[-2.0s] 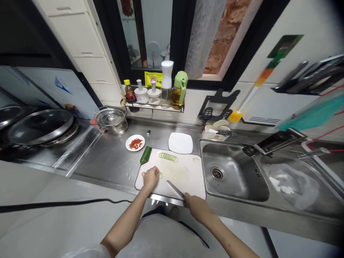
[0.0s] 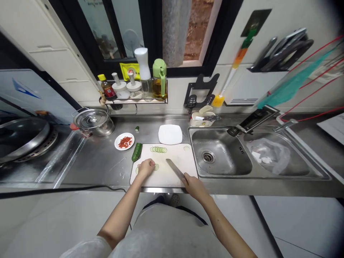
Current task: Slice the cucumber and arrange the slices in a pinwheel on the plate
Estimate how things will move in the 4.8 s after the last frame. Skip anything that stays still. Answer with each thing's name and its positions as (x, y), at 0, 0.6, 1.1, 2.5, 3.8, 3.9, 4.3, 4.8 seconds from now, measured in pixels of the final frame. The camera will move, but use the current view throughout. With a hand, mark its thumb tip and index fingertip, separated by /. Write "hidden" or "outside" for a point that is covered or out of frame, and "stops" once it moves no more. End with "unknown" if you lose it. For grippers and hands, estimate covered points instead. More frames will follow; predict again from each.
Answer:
kitchen knife with black handle: (177, 171) (165, 174) (164, 173) (167, 178) (170, 180) (169, 179) (177, 168) (183, 171)
round cucumber slice: (156, 167) (154, 167) (154, 166) (154, 166) (138, 170) stops
round cucumber slice: (152, 149) (152, 149) (152, 149) (152, 149) (152, 149) (152, 149) (154, 154) (157, 161)
left hand: (153, 166)/(154, 165) (150, 164)/(152, 163) (150, 163)/(151, 163) (150, 164)/(151, 163) (135, 170)/(136, 168) (138, 168)/(138, 164) (163, 151)/(163, 148) (162, 150)/(164, 149)
right hand: (184, 178)/(185, 179) (174, 179)/(173, 179) (173, 179)/(172, 178) (178, 187)/(174, 184) (178, 187)/(178, 188) (177, 186)/(177, 187) (182, 177)/(183, 177) (187, 179)/(187, 180)

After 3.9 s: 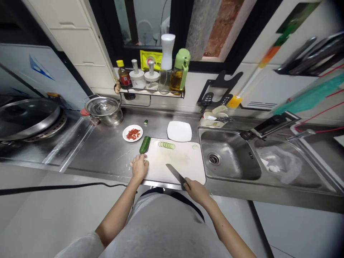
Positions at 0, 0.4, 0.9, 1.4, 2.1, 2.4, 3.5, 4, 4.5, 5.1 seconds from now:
kitchen knife with black handle: (177, 176) (186, 166) (191, 169) (187, 171) (179, 175) (178, 174) (178, 174) (178, 173) (177, 175) (180, 177)
round cucumber slice: (160, 144) (162, 150) (164, 157) (167, 165) stops
left hand: (146, 161)/(146, 157) (172, 147)/(172, 144) (171, 146)/(173, 145) (166, 163)/(167, 161) (160, 163)/(163, 161) (161, 163)/(163, 161) (161, 163)/(163, 161) (161, 163)/(163, 161) (161, 164)/(163, 161) (165, 166)/(164, 162)
right hand: (186, 183)/(185, 184) (191, 175)/(191, 175) (196, 178)/(196, 179) (193, 180)/(193, 181) (187, 182)/(186, 182) (187, 181)/(185, 181) (186, 180)/(185, 180) (186, 180)/(185, 180) (188, 183)/(183, 180) (190, 186)/(186, 183)

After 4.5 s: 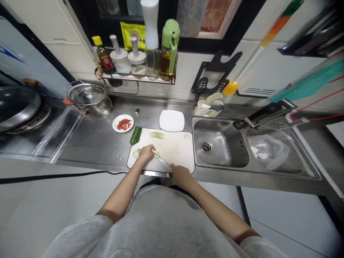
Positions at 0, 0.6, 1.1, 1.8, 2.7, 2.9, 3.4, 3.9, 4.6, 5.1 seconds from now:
kitchen knife with black handle: (167, 164) (169, 166) (171, 168) (177, 165) (175, 161) (175, 160) (181, 159) (184, 160) (181, 161) (170, 162)
round cucumber slice: (157, 155) (158, 156) (158, 155) (159, 156) (138, 152) stops
round cucumber slice: (151, 134) (151, 134) (151, 134) (151, 134) (151, 134) (151, 134) hidden hidden (161, 153) (158, 154)
left hand: (152, 153)/(154, 151) (156, 155)/(155, 151) (156, 155)/(156, 152) (156, 155)/(158, 154) (133, 153)/(136, 150) (134, 153)/(136, 150) (158, 140)/(157, 136) (161, 136)/(162, 134) (157, 151)/(159, 149) (153, 152)/(155, 149)
right hand: (176, 171)/(172, 169) (178, 174)/(175, 171) (183, 178)/(178, 176) (184, 173)/(184, 173) (181, 168)/(180, 167) (181, 168)/(181, 168) (186, 167)/(185, 167) (190, 168)/(189, 170) (186, 168)/(186, 168) (177, 171)/(176, 170)

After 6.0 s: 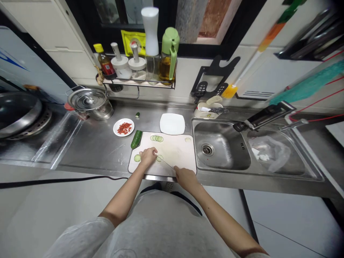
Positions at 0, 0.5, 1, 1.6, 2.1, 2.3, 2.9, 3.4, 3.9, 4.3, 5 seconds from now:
kitchen knife with black handle: (169, 166) (169, 164) (169, 165) (173, 169) (177, 172) (178, 173) (179, 173) (178, 171) (177, 170) (177, 170) (181, 166)
round cucumber slice: (160, 158) (160, 158) (160, 158) (160, 158) (161, 158) (161, 159) (159, 157) (143, 157) (138, 157) stops
left hand: (155, 156)/(157, 153) (155, 155)/(159, 154) (155, 155)/(159, 155) (155, 155)/(159, 155) (156, 158)/(159, 157) (157, 158)/(158, 155) (158, 157)/(157, 154) (143, 157)/(141, 153) (135, 158)/(138, 154) (135, 158)/(137, 156) (158, 140)/(157, 138)
right hand: (178, 172)/(176, 171) (179, 173)/(176, 171) (181, 174)/(176, 171) (185, 177)/(181, 175) (189, 181)/(186, 180) (188, 181)/(186, 181) (189, 181)/(186, 181) (187, 179)/(185, 180) (186, 177)/(184, 179) (186, 178)/(183, 178) (188, 175)/(187, 175)

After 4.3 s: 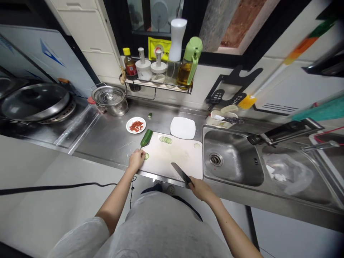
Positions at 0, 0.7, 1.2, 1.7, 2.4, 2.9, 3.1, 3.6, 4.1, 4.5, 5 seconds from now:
kitchen knife with black handle: (183, 174) (187, 170) (190, 173) (189, 171) (177, 170) (174, 169) (174, 169) (173, 167) (173, 166) (173, 166) (176, 169)
round cucumber slice: (161, 138) hidden hidden (169, 149) (165, 158) stops
left hand: (143, 156)/(144, 155) (167, 142)/(166, 140) (168, 142)/(169, 140) (166, 148)/(167, 146) (161, 155)/(163, 153) stops
right hand: (191, 183)/(188, 183) (194, 180)/(193, 180) (196, 183)/(196, 183) (196, 182)/(195, 182) (184, 178)/(182, 177) (182, 177)/(180, 176) (182, 177)/(180, 175) (182, 177)/(179, 175) (183, 177)/(179, 174) (183, 177)/(179, 173) (184, 182)/(182, 177)

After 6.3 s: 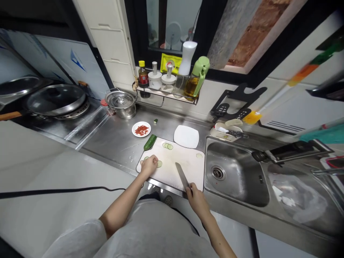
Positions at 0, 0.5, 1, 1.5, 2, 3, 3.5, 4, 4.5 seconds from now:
kitchen knife with black handle: (183, 178) (184, 174) (190, 175) (190, 172) (180, 174) stops
round cucumber slice: (159, 164) (147, 160) stops
round cucumber slice: (164, 145) (164, 145) (164, 145) (165, 153) (166, 162) stops
left hand: (155, 163)/(157, 161) (142, 159)/(145, 158) (161, 151)/(162, 149) (169, 147)/(170, 146) (164, 158)/(166, 158) stops
right hand: (188, 187)/(188, 187) (189, 187)/(188, 183) (194, 188)/(195, 191) (192, 184)/(193, 188) (186, 185)/(187, 186) (183, 183)/(186, 187) (183, 182)/(186, 185) stops

